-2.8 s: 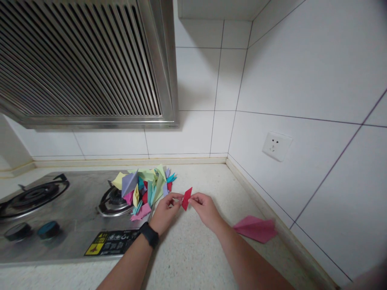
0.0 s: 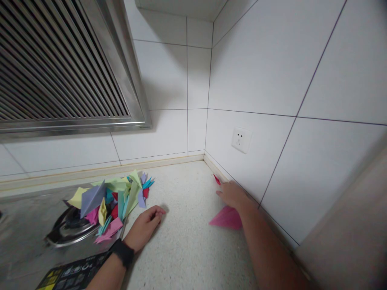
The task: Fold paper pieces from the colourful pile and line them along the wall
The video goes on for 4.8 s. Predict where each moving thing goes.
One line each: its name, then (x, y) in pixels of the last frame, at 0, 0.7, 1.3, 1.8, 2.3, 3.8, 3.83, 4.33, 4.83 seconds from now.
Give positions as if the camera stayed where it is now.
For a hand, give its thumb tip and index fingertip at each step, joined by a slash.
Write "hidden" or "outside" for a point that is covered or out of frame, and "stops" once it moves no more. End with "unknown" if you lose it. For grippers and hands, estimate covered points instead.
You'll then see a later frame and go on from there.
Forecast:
pink paper airplane: (229, 218) (229, 218) (229, 218) (229, 218) (229, 218) (223, 212) (223, 211) (219, 205) (216, 205)
right hand: (217, 191)/(221, 190) (217, 195)/(222, 194) (217, 193)/(222, 192) (217, 192)/(222, 189) (217, 191)/(222, 188) (230, 208)/(224, 209) (229, 206)/(223, 208) (223, 202)/(220, 202) (219, 199)/(216, 198)

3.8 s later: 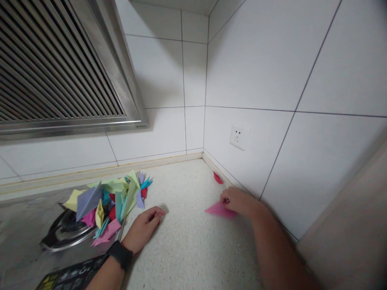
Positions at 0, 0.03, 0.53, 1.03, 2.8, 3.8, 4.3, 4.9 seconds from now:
pink paper airplane: (223, 209) (223, 209) (219, 203) (216, 202) (223, 201) stops
turquoise paper boat: (146, 184) (146, 184) (146, 184) (146, 184) hidden (172, 219) (173, 224) (173, 224)
left hand: (161, 214)/(164, 216) (161, 214)/(164, 217) (160, 214)/(164, 215) (159, 216)/(165, 215) (154, 209)/(159, 208) (171, 223)/(169, 222) (173, 228)/(171, 229) (173, 232)/(169, 236)
right hand: (229, 205)/(223, 207) (228, 204)/(223, 206) (222, 199)/(219, 200) (218, 197)/(215, 196) unknown

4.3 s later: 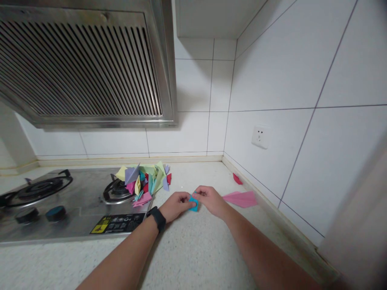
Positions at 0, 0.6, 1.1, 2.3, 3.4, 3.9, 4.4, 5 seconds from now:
turquoise paper boat: (194, 204) (194, 203) (193, 204) (192, 194) (192, 197) stops
left hand: (196, 204)/(193, 207) (196, 206)/(191, 211) (195, 207)/(193, 209) (188, 193)/(187, 199) (192, 197)/(188, 201) (191, 195)/(189, 199) (190, 197)/(189, 196) (190, 194)/(190, 195)
right hand: (192, 195)/(193, 199) (193, 194)/(195, 200) (193, 194)/(195, 200) (199, 189)/(199, 193) (194, 196)/(195, 198) stops

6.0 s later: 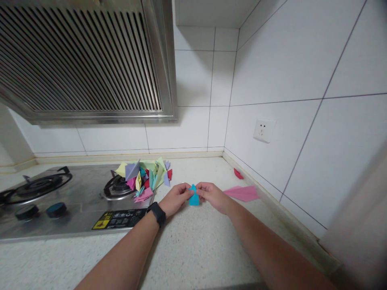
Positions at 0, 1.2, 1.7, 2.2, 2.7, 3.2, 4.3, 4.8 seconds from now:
turquoise paper boat: (194, 197) (194, 196) (196, 192) (197, 192) (196, 193) (197, 192) (194, 188) (211, 170)
left hand: (195, 191)/(193, 194) (195, 194)/(193, 196) (193, 189)/(191, 194) (194, 194)/(192, 197) (196, 195)/(193, 198) (195, 193)/(192, 196) (188, 183)/(187, 181) (190, 189)/(189, 193)
right hand: (195, 191)/(196, 194) (196, 194)/(197, 197) (198, 187)/(199, 191) (195, 193)/(195, 195) (196, 192)/(196, 193) (197, 191)/(198, 192) (200, 189)/(201, 192) (213, 172)/(215, 171)

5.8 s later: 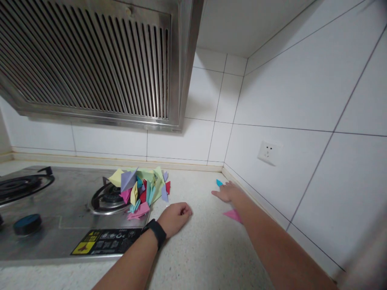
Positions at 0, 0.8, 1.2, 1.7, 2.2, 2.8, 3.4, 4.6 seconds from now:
turquoise paper boat: (220, 183) (223, 178) (228, 181) stops
lavender paper boat: (164, 194) (164, 194) (164, 194) (166, 192) (170, 189) (196, 199) (193, 201) (192, 205)
left hand: (190, 212)/(190, 217) (189, 213)/(189, 218) (187, 214)/(188, 218) (177, 205)/(174, 194) (176, 206)/(175, 193) (184, 203)/(190, 204) (187, 201)/(186, 187) (191, 204)/(191, 205)
right hand: (212, 192)/(221, 189) (214, 186)/(220, 180) (191, 220)/(185, 204) (191, 220)/(184, 208) (192, 221)/(186, 211) (199, 203)/(196, 196) (195, 202)/(194, 202) (193, 203)/(191, 206)

